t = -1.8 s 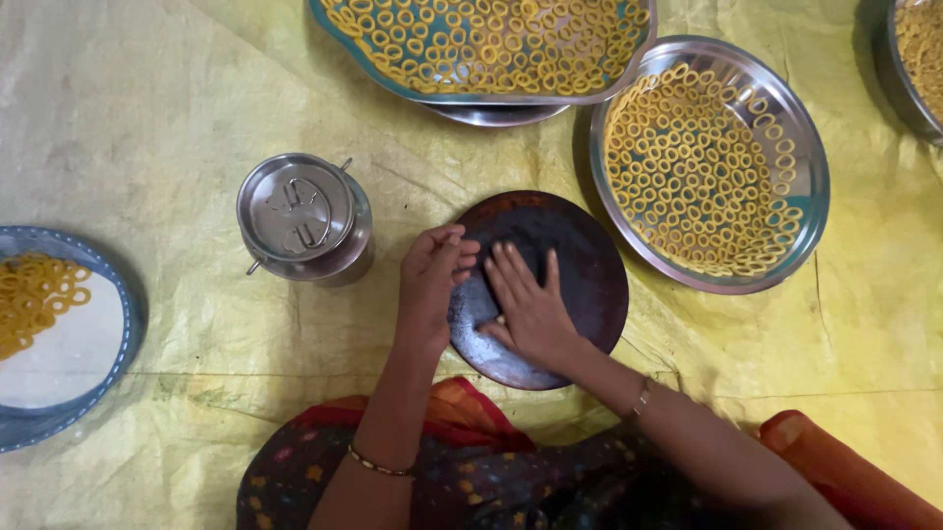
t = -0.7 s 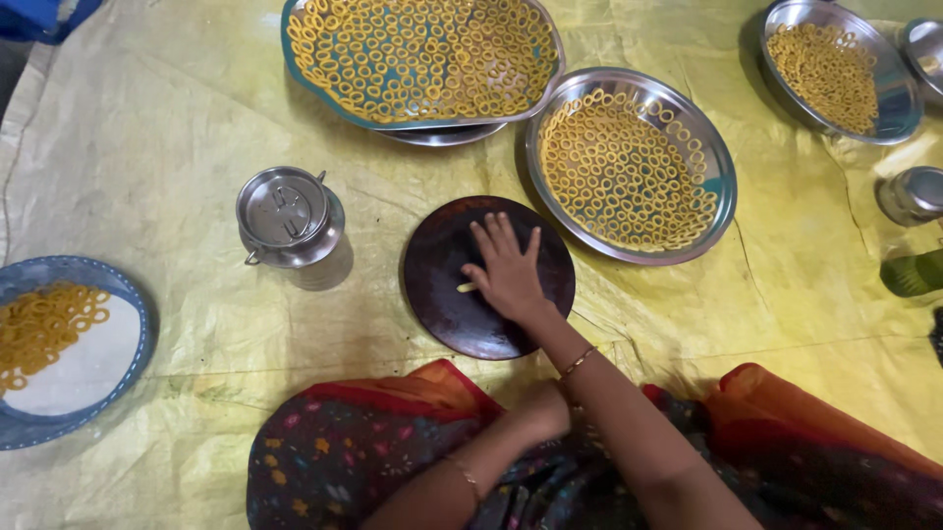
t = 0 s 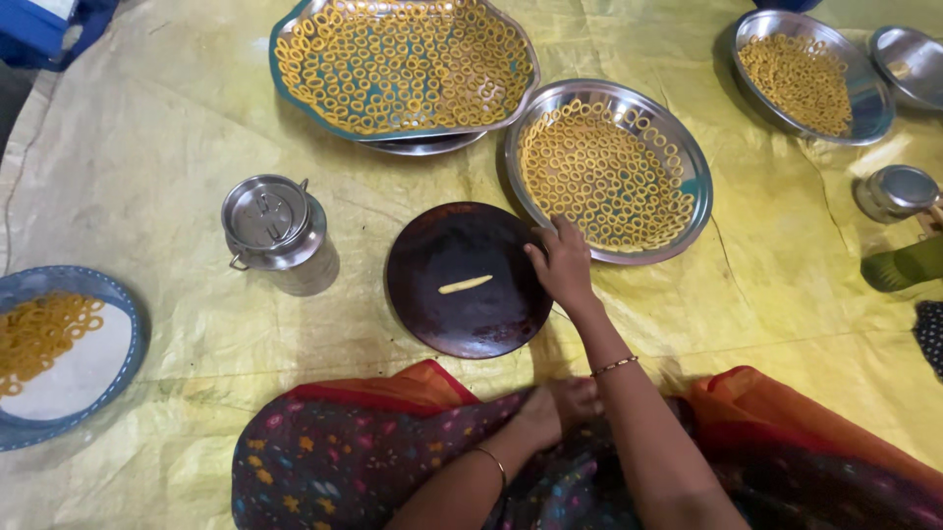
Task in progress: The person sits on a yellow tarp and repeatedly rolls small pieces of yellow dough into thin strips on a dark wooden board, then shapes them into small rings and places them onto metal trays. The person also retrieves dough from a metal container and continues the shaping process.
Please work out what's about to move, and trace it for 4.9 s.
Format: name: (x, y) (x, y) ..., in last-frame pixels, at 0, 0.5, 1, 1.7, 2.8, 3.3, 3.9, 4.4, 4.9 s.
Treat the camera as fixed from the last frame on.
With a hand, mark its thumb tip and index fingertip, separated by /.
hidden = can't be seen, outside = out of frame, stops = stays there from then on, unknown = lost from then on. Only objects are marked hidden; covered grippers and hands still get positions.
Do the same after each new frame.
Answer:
round steel tray of dough rings: (609, 172) (609, 172) (609, 172) (609, 172) (601, 154) (600, 165) (584, 129) stops
yellow dough strip: (466, 284) (466, 284) (466, 284) (466, 284) (466, 284) (466, 284) (454, 280) (458, 269) (468, 257)
left hand: (592, 407)/(597, 397) (574, 429)/(565, 422) (551, 448)/(548, 442) (352, 359)/(373, 355) (396, 249)/(378, 240) (386, 256)/(391, 258) (386, 252)/(391, 253) (380, 247)/(392, 254) (364, 237)/(396, 241)
right hand: (528, 245)/(537, 227) (509, 261)/(513, 243) (507, 261)/(509, 246) (525, 251)/(523, 243) (560, 234)/(576, 220) (594, 255)/(592, 250) (415, 281)/(429, 229) (427, 243)/(452, 202) (444, 212)/(475, 180)

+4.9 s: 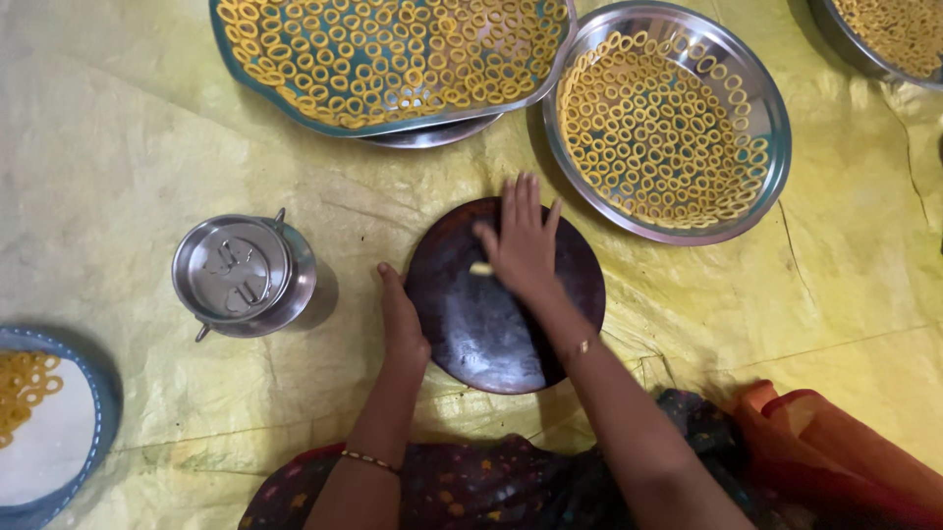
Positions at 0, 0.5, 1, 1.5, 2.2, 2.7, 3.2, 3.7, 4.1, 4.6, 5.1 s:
yellow dough strip: (505, 269) (514, 334) (511, 294) (515, 317) (512, 325) (509, 297) (506, 271) (501, 320) (502, 259) (503, 324) (502, 266)
left hand: (381, 265)/(418, 258) (384, 263)/(437, 263) (386, 264)/(438, 264) (390, 265)/(439, 265) (387, 267)/(430, 268) (391, 261)/(427, 271) (383, 255)/(409, 261) stops
right hand: (476, 225)/(513, 178) (462, 367)/(485, 299) (445, 242)/(478, 181) (441, 298)/(470, 234) (435, 353)/(446, 290) (426, 296)/(442, 233) (433, 227)/(454, 170) (444, 364)/(466, 294) (454, 209)/(478, 161) (458, 364)/(482, 297) (482, 224)/(507, 176)

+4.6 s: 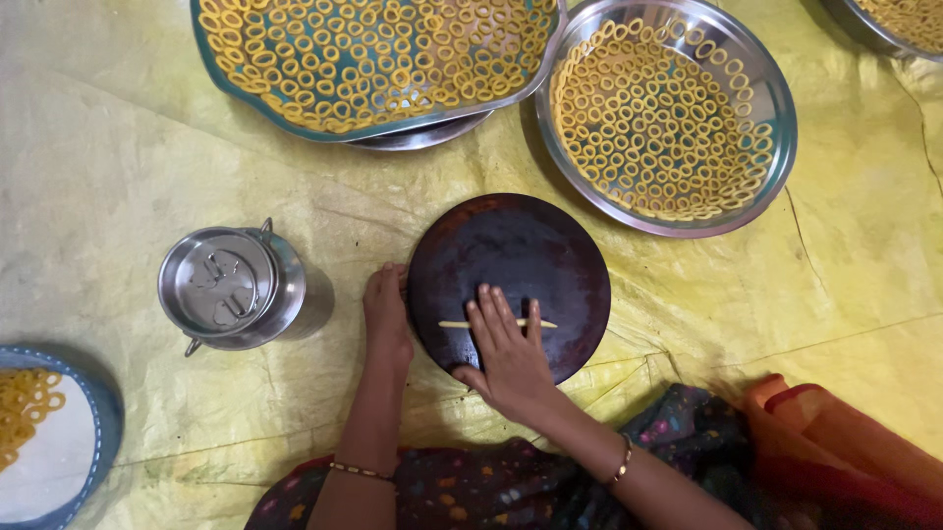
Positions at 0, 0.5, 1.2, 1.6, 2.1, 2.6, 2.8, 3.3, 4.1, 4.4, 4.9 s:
yellow dough strip: (498, 324) (496, 266) (503, 259) (501, 302) (512, 258) (508, 297) (511, 305) (513, 248) (508, 265) (507, 293) (508, 279)
right hand: (452, 366)/(474, 298) (473, 224)/(498, 175) (491, 212)/(517, 163) (477, 312)/(498, 251) (505, 219)/(527, 169) (495, 312)/(510, 254) (497, 327)/(509, 269) (488, 192)/(503, 146) (460, 218)/(490, 168) (453, 282)/(472, 222) (449, 240)/(475, 189)

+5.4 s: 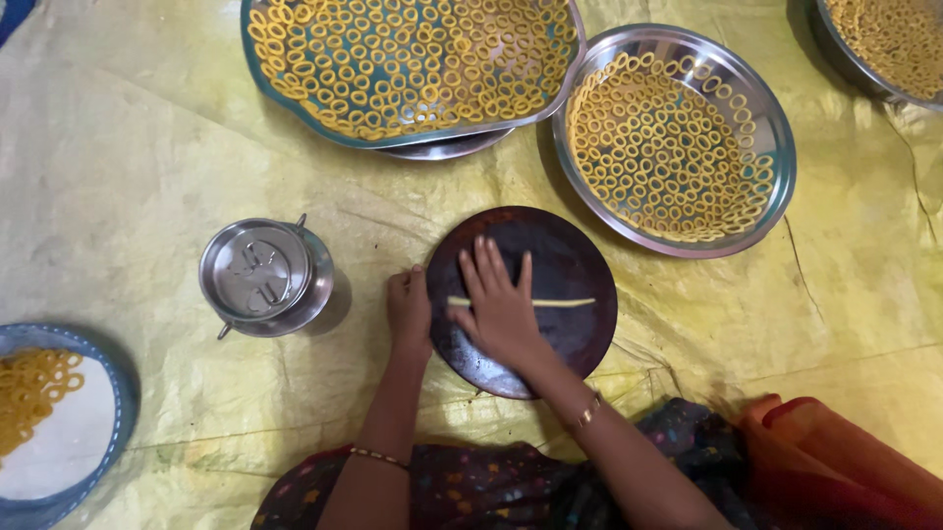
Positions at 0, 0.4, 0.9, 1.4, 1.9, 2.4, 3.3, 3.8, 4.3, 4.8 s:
yellow dough strip: (522, 303) (523, 311) (521, 341) (519, 284) (518, 292) (525, 285) (525, 279) (519, 325) (524, 275) (522, 314)
left hand: (414, 269)/(418, 275) (404, 267)/(413, 275) (393, 267)/(406, 274) (389, 262)/(406, 269) (380, 264)/(395, 267) (382, 262)/(396, 262) (384, 262)/(401, 263) (388, 268)/(403, 268) stops
right hand: (449, 311)/(467, 254) (443, 282)/(461, 226) (421, 365)/(437, 302) (450, 231)/(471, 184) (414, 279)/(430, 224) (434, 238)/(448, 189) (467, 228)/(487, 184) (455, 351)/(474, 290) (487, 227)/(502, 184) (471, 321)/(488, 265)

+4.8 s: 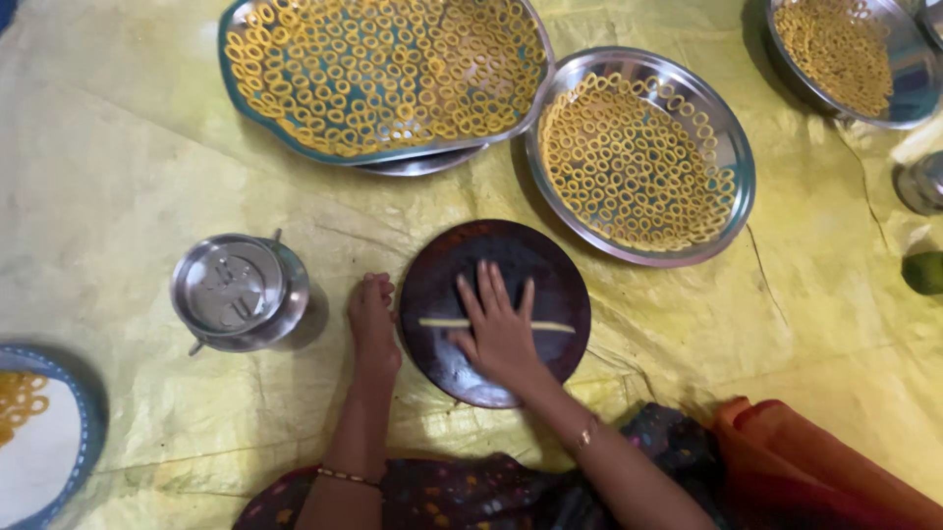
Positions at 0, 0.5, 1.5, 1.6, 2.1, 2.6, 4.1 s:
yellow dough strip: (498, 324) (497, 296) (510, 320) stops
left hand: (369, 276)/(385, 278) (366, 277)/(385, 278) (451, 337)/(446, 338) (475, 352)/(468, 353) (509, 368)/(501, 368) (586, 372)/(583, 373) (569, 461)/(552, 452)
right hand: (448, 332)/(463, 276) (496, 272)/(509, 228) (820, 518)/(767, 423) outside/(758, 438) outside/(895, 500) outside (757, 439)/(742, 424)

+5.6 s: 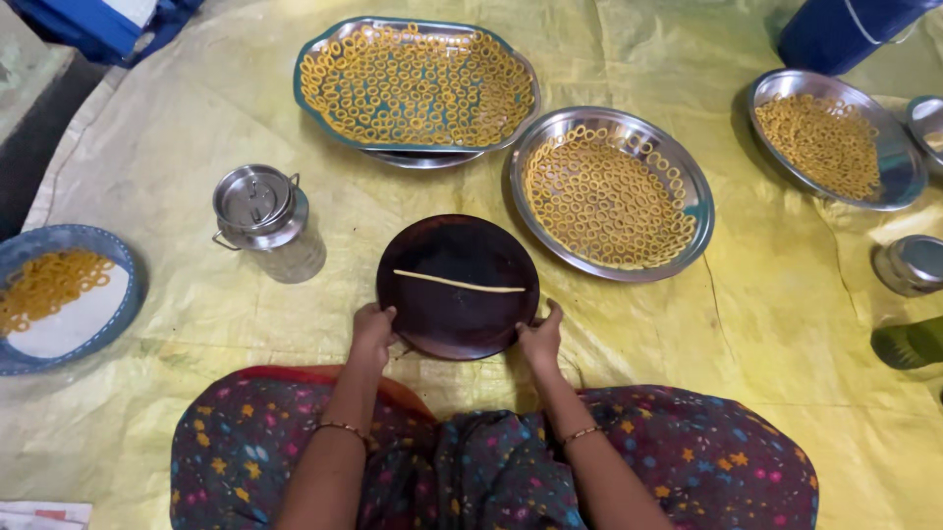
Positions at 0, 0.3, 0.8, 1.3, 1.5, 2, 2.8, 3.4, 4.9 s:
yellow dough strip: (458, 284) (458, 284) (456, 295) (450, 297) (484, 291) (483, 287) (485, 285) (488, 282) (461, 284)
short yellow dough strip: hidden hidden hidden hidden (436, 300) (252, 180) (236, 203) stops
left hand: (394, 305)/(396, 303) (414, 313)/(387, 288) (449, 296)/(444, 289) (450, 300)/(443, 298) (446, 299)/(441, 298) (226, 169)/(222, 160) (350, 278)/(341, 267) (469, 290)/(469, 265) (442, 431)/(423, 426)
right hand: (519, 321)/(551, 297) (529, 310)/(551, 281) (478, 303)/(473, 281) (457, 297)/(455, 286) (457, 296)/(456, 285) (455, 291)/(454, 280) (548, 291)/(551, 282) (549, 293)/(551, 283) (469, 455)/(452, 440)

